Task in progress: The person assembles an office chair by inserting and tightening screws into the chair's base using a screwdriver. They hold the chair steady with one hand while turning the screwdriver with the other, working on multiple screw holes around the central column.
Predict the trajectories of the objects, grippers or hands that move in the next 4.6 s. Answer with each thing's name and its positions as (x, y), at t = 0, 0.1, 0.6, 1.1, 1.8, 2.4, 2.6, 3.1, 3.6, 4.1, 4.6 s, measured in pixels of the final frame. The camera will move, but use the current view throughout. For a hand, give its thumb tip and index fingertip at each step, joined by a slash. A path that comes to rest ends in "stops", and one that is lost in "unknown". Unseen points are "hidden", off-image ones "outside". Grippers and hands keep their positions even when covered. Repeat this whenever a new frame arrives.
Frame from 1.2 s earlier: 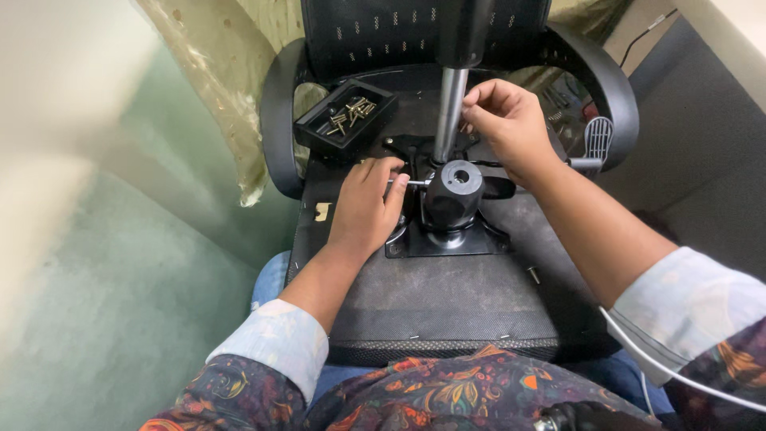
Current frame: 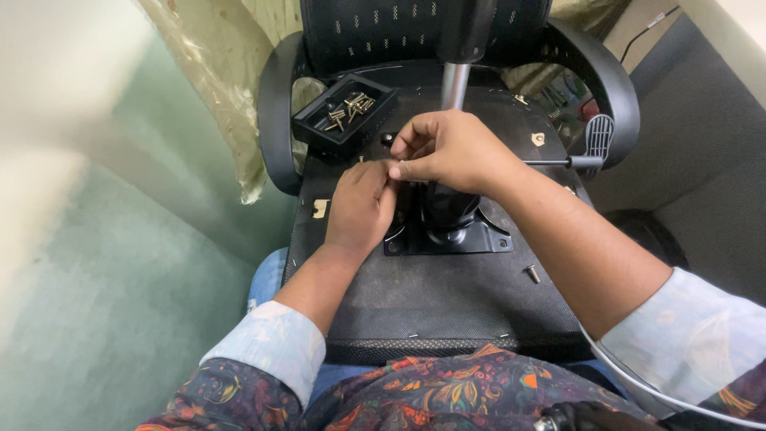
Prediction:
black-handled screwdriver: (403, 180) (404, 179) (412, 182) (400, 167) (402, 156) (405, 136) (386, 145) (391, 105) (390, 115) (361, 98) (368, 91)
left hand: (393, 177)/(395, 171) (386, 178)/(391, 165) (358, 145)/(353, 134) (351, 129)/(347, 136) (352, 133)/(347, 137) (397, 169)/(394, 144) (426, 181)/(414, 147) (429, 182)/(431, 155) (418, 176)/(410, 139) (352, 140)/(337, 109) (362, 76)/(335, 50)
right hand: (392, 172)/(397, 158) (391, 168)/(406, 155) (394, 173)/(416, 170) (398, 174)/(426, 187) (402, 169)/(434, 173) (405, 162)/(405, 149) (406, 172)/(390, 160) (404, 172)/(383, 108) (400, 178)/(386, 119) (402, 174)/(394, 157) (487, 185)/(471, 146)

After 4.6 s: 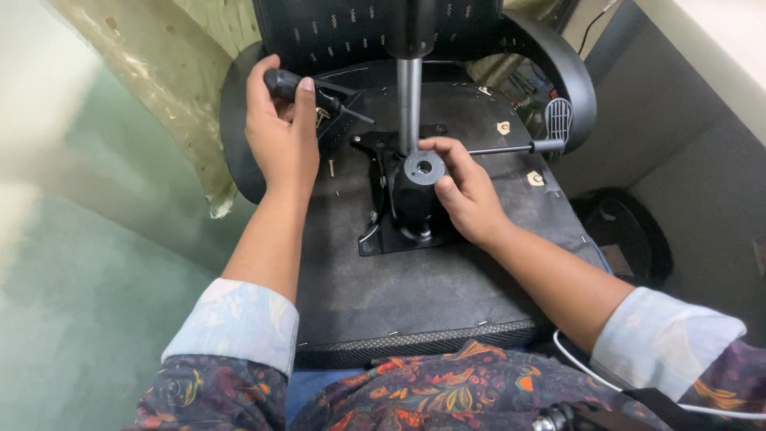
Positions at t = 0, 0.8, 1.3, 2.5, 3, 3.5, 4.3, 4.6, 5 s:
black-handled screwdriver: (316, 97) (344, 90) (348, 81) (349, 104) (342, 78) (340, 86) (345, 82) stops
left hand: (307, 83)/(278, 60) (345, 60)/(308, 7) (353, 53)/outside (369, 59)/(351, 15) (343, 22)/(336, 9) (324, 19)/outside (341, 24)/(334, 8) (344, 21)/(343, 5) (359, 35)/(337, 21)
right hand: (437, 180)/(422, 143) (469, 144)/(451, 179) (466, 146)/(449, 182) (465, 145)/(450, 183) (461, 150)/(450, 182) stops

